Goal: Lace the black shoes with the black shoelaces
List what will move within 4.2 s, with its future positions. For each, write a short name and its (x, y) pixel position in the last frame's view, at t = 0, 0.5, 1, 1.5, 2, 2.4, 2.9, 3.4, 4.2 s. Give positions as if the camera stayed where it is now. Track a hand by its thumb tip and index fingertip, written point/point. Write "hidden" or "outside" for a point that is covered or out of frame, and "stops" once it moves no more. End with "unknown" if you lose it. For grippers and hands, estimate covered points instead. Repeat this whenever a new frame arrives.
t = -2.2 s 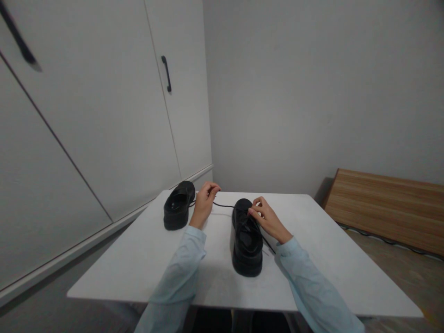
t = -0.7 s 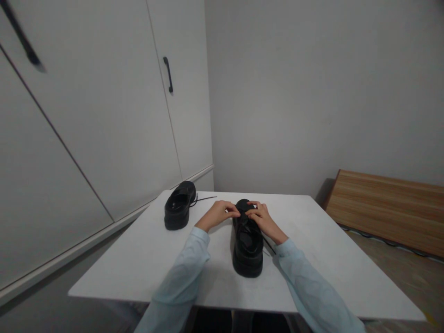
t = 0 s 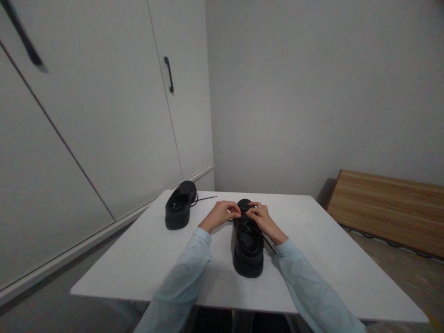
black shoelace: (245, 219) (245, 219) (246, 219) (252, 217) (254, 215) (255, 214) (255, 215) (254, 219) (254, 223)
left hand: (240, 216)/(240, 216) (240, 216)/(240, 214) (241, 216)/(240, 214) (247, 226)/(246, 204) (248, 227)/(246, 209) (246, 226)/(247, 210) (246, 226)/(250, 211) (250, 222)/(249, 216) (252, 224)/(252, 219)
right hand: (249, 214)/(245, 217) (248, 215)/(245, 218) (247, 214)/(245, 217) (258, 202)/(255, 203) (273, 193)/(272, 197) (287, 190)/(286, 194) (269, 195)/(268, 196) (253, 212)/(251, 205) (249, 215)/(247, 210)

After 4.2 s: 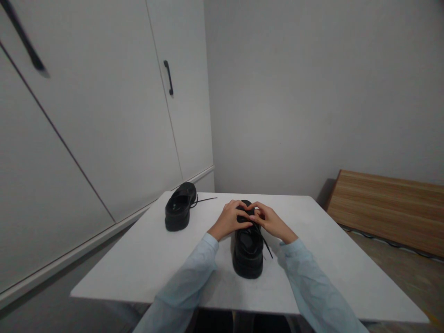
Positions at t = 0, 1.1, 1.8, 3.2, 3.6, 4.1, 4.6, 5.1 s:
left hand: (252, 225)/(252, 220) (251, 222)/(247, 224) (238, 200)/(235, 202) (243, 209)/(240, 211) (241, 210)/(239, 212) (239, 210)/(235, 213) (240, 208)/(238, 208) (247, 213)/(246, 214)
right hand: (249, 216)/(247, 211) (252, 228)/(247, 211) (251, 230)/(245, 212) (254, 210)/(255, 212) (253, 212)/(256, 215) (256, 214)/(259, 216) (256, 213)/(257, 214) (250, 213)/(254, 215)

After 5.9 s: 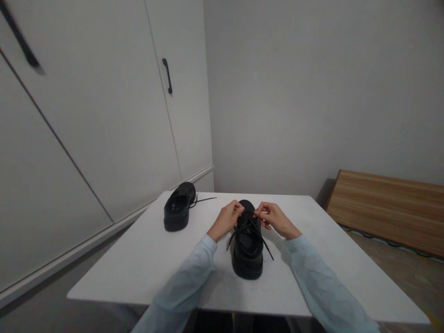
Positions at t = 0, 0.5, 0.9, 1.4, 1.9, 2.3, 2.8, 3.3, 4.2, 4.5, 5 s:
left hand: (244, 208)/(243, 212) (242, 211)/(243, 212) (239, 212)/(238, 215) (237, 214)/(236, 216) (242, 209)/(241, 207) (249, 218)/(246, 218) (245, 213)/(240, 214) (249, 217)/(247, 217) (235, 220)/(234, 221) stops
right hand: (254, 212)/(259, 216) (258, 218)/(255, 218) (262, 222)/(259, 221) (263, 225)/(261, 222) (255, 209)/(255, 211) (250, 217)/(252, 218) (258, 219)/(263, 220) (252, 215)/(254, 212) (261, 221)/(262, 223) (264, 226)/(263, 226) (259, 222)/(263, 223)

